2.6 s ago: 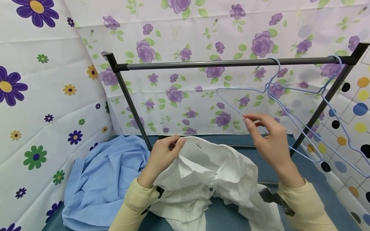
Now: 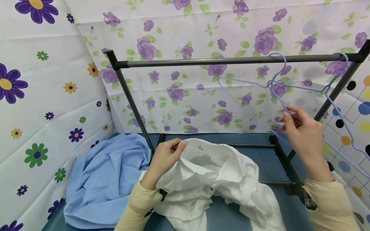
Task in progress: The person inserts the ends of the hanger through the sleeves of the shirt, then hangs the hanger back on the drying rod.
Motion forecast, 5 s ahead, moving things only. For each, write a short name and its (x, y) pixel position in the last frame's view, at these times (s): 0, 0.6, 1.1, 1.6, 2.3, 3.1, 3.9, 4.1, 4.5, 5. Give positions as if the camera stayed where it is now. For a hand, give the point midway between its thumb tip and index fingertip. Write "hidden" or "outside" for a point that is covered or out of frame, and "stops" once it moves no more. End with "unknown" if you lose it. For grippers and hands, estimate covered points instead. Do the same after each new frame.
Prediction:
blue wire hanger: (271, 99) (270, 95) (272, 100) (272, 109) (271, 125) (260, 139) (246, 141) (240, 142) (232, 144) (220, 146)
left hand: (185, 144) (184, 145) (184, 145) (183, 145) (184, 143) (184, 143) (186, 144) (187, 144) (191, 143) (203, 143)
right hand: (280, 110) (286, 106) (291, 111) (293, 116) (293, 126) (285, 138) (273, 140) (266, 142) (257, 143) (245, 147)

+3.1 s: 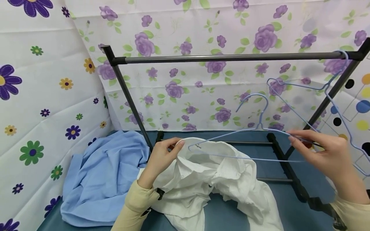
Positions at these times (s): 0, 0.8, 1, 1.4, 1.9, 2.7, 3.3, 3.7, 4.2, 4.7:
blue wire hanger: (259, 137) (245, 139) (239, 141) (231, 143) (219, 145) (209, 151) (216, 150) (226, 143) (231, 145) (233, 147)
left hand: (183, 141) (184, 142) (186, 142) (190, 141) (202, 141) (212, 149) (200, 153) (174, 150) (151, 151) (145, 141)
right hand: (284, 137) (272, 139) (265, 141) (256, 141) (244, 145) (232, 153) (237, 153) (245, 148) (252, 149) (256, 150)

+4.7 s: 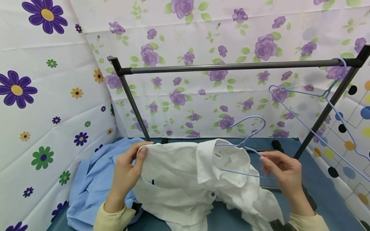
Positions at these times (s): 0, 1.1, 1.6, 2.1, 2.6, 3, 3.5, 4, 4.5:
white button-up shirt: (205, 182) (204, 194) (203, 193) (203, 185) (201, 185) (201, 188) (202, 188) (204, 188) (206, 187)
blue wire hanger: (234, 152) (213, 167) (213, 165) (229, 152) (214, 155) (207, 156) (205, 157) (200, 157) (198, 157)
left hand: (149, 146) (191, 166) (196, 161) (171, 142) (183, 148) (195, 155) (194, 156) (190, 155) (188, 155)
right hand: (257, 156) (232, 168) (229, 169) (239, 161) (229, 160) (223, 161) (223, 162) (239, 150) (239, 158)

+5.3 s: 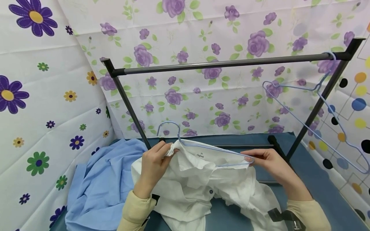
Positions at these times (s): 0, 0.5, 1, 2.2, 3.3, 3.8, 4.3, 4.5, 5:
blue wire hanger: (181, 148) (179, 149) (176, 147) (169, 145) (196, 151) (183, 145) (190, 148) (186, 145) (182, 146)
left hand: (175, 149) (174, 152) (167, 148) (160, 144) (181, 149) (176, 147) stops
right hand: (240, 154) (246, 148) (246, 147) (246, 140) (234, 139) (256, 137) (247, 149) (242, 160) (246, 151)

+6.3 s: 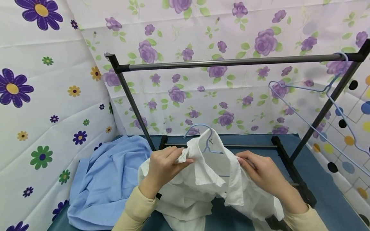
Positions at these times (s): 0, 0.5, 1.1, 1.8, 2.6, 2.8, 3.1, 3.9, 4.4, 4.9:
white button-up shirt: (208, 186) (208, 184) (211, 184) (211, 184) (209, 191) (209, 190) (209, 188) (210, 161) (213, 129) (195, 101)
blue wire hanger: (207, 153) (217, 150) (231, 149) (229, 151) (227, 161) (226, 156) (225, 154) (247, 113) (271, 68) (243, 14)
left hand: (187, 157) (176, 152) (164, 149) (159, 158) (156, 156) (156, 155) (155, 155) (152, 146) (160, 151) (157, 143)
right hand: (232, 159) (241, 157) (254, 156) (256, 162) (252, 177) (254, 176) (256, 174) (272, 147) (277, 120) (257, 80)

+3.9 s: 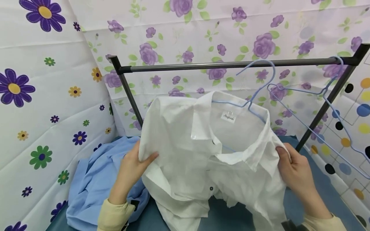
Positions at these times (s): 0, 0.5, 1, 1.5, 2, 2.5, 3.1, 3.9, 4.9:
white button-up shirt: (210, 162) (212, 129) (195, 103) (169, 89) (156, 101) (174, 109) (191, 129) (200, 143) (204, 147)
blue wire hanger: (246, 114) (269, 70) (242, 19) (191, 30) (145, 40) (203, 23) (216, 63) (217, 89) (222, 98)
left hand: (152, 146) (160, 152) (157, 144) (138, 123) unknown
right hand: (271, 148) (276, 122) (256, 82) (229, 38) (205, 47) (230, 74) (245, 94) (249, 111) (251, 123)

